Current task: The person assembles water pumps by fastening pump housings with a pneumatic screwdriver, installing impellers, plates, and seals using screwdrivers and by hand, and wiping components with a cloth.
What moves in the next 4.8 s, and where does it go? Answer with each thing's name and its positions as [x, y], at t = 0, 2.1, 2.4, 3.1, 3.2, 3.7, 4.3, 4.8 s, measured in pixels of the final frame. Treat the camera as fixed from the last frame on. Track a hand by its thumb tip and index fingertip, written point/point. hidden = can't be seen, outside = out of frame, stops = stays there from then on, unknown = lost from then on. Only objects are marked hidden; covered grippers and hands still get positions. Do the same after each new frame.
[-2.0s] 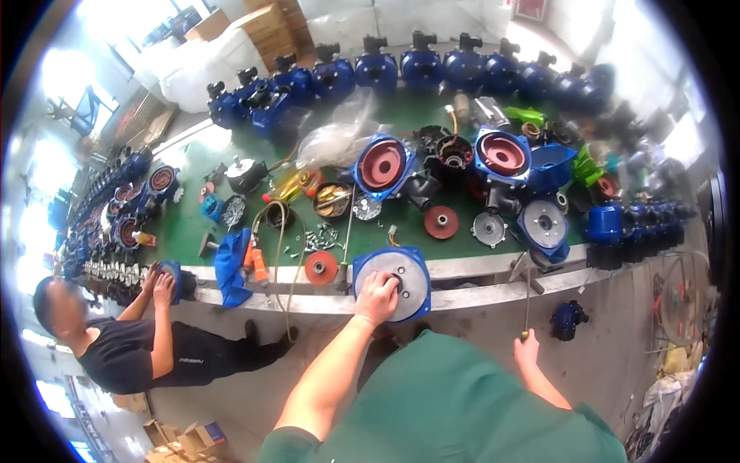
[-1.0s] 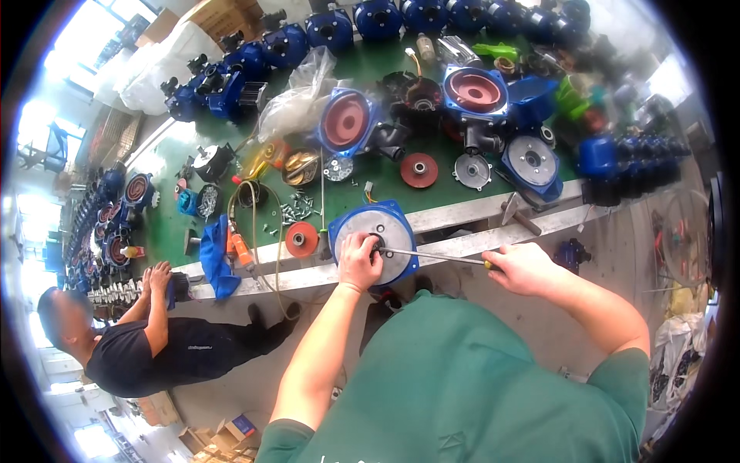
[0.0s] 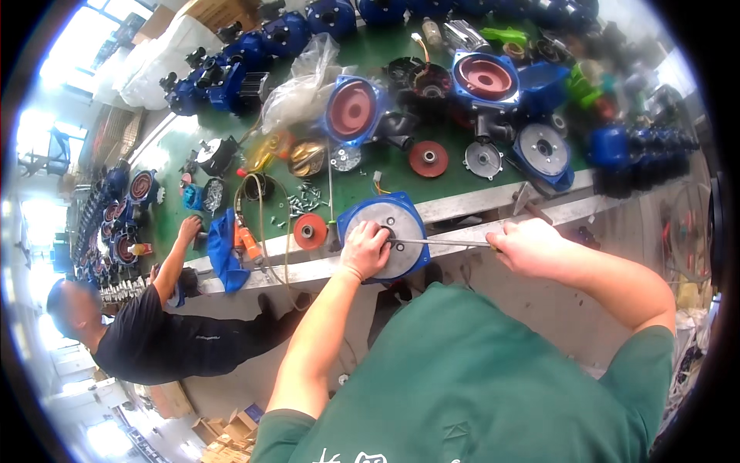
long screwdriver with black and yellow handle: [457, 243] [459, 242] [457, 205] [463, 202] stops
left hand: [388, 245]/[388, 236] [398, 240]/[395, 236] [392, 241]/[390, 235] [286, 232]/[284, 230] [284, 225]/[282, 225] [333, 240]/[330, 232] [403, 243]/[406, 235] [397, 246]/[403, 236]
right hand: [504, 257]/[503, 243] [493, 259]/[491, 245] [478, 239]/[484, 225] [485, 262]/[491, 245] [489, 284]/[495, 270] [447, 222]/[451, 217] [434, 217]/[440, 215] [431, 216]/[437, 213]

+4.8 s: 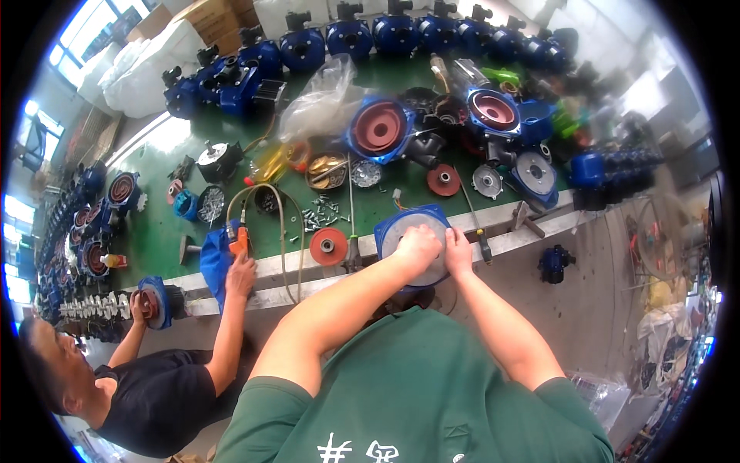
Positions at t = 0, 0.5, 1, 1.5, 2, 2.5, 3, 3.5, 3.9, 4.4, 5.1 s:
small white and black seal ring: hidden hidden hidden hidden hidden hidden [389, 236] [385, 249] [388, 255] [386, 251] [332, 252]
left hand: [420, 257]/[424, 248] [415, 253]/[419, 247] [415, 250]/[418, 245] [414, 247]/[417, 241] [420, 250]/[423, 242] [420, 249]/[422, 243] [393, 247]/[388, 231] [387, 262]/[380, 241] [387, 268]/[384, 246] [384, 260]/[381, 244] [332, 253]/[331, 248]
right hand: [448, 229]/[449, 228] [444, 229]/[444, 228] [442, 228]/[443, 228] [442, 226]/[441, 226] [447, 228]/[446, 228] [451, 227]/[452, 226] [418, 231]/[411, 233] [397, 244]/[386, 248] [399, 248]/[390, 250] [395, 247]/[389, 247] [427, 244]/[427, 235]

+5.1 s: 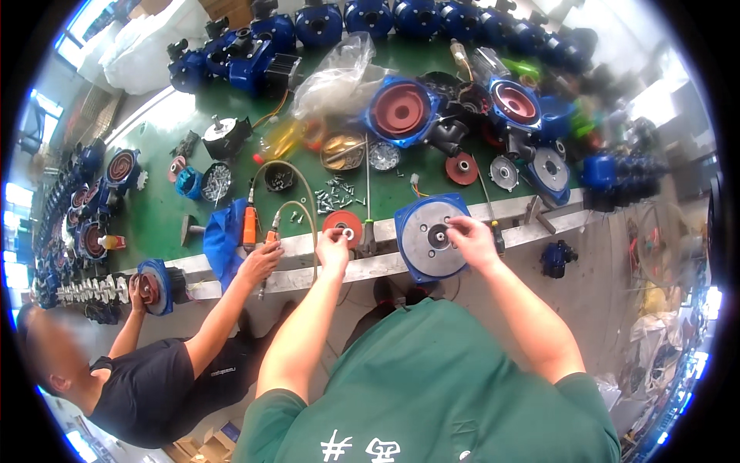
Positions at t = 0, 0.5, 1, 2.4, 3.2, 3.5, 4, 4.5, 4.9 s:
left hand: [347, 235]/[346, 230] [342, 232]/[335, 226] [346, 234]/[342, 223] [346, 226]/[338, 222] [342, 223]/[335, 221] [336, 232]/[339, 222] [336, 234]/[333, 220] [330, 251]/[319, 236] [325, 278]/[326, 277]
right hand: [449, 234]/[448, 225] [459, 237]/[462, 229] [458, 239]/[463, 230] [458, 237]/[464, 230] [457, 236]/[462, 229] [458, 237]/[463, 229] [464, 237]/[473, 223] [480, 243]/[483, 234] [541, 220]/[542, 216]

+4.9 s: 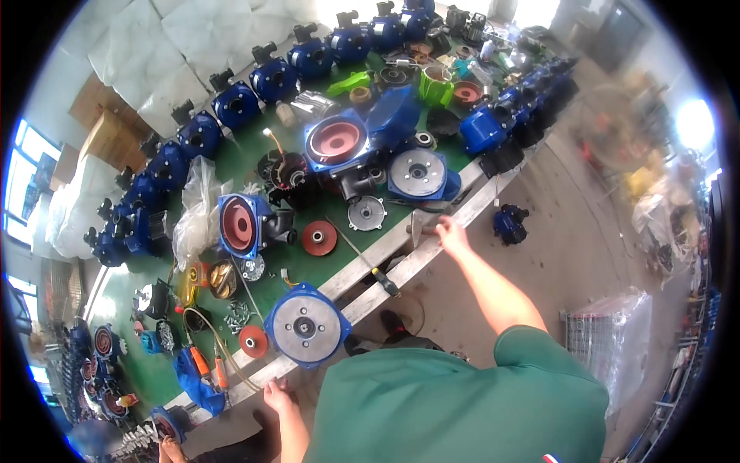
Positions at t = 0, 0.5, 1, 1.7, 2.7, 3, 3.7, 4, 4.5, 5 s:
blue cloth: [453, 185] [439, 207] [453, 141] [411, 195] [324, 260] [316, 273] [354, 135] [351, 150] stops
left hand: [269, 380]/[271, 378] [292, 410]/[287, 407] [289, 414]/[285, 410] [280, 336]/[278, 325] [361, 257]/[347, 243] [346, 260]/[341, 256] [261, 369]/[267, 365] [254, 393]/[253, 390] [218, 392]/[206, 386] [222, 379]/[215, 376]
right hand: [436, 225]/[438, 219] [448, 191]/[448, 187] [472, 119]/[477, 118] [433, 192]/[436, 183] [340, 246]/[335, 240] [340, 269]/[337, 261] [387, 96]/[390, 90] [402, 166]/[402, 165] [444, 286]/[444, 277] [441, 311]/[445, 301]

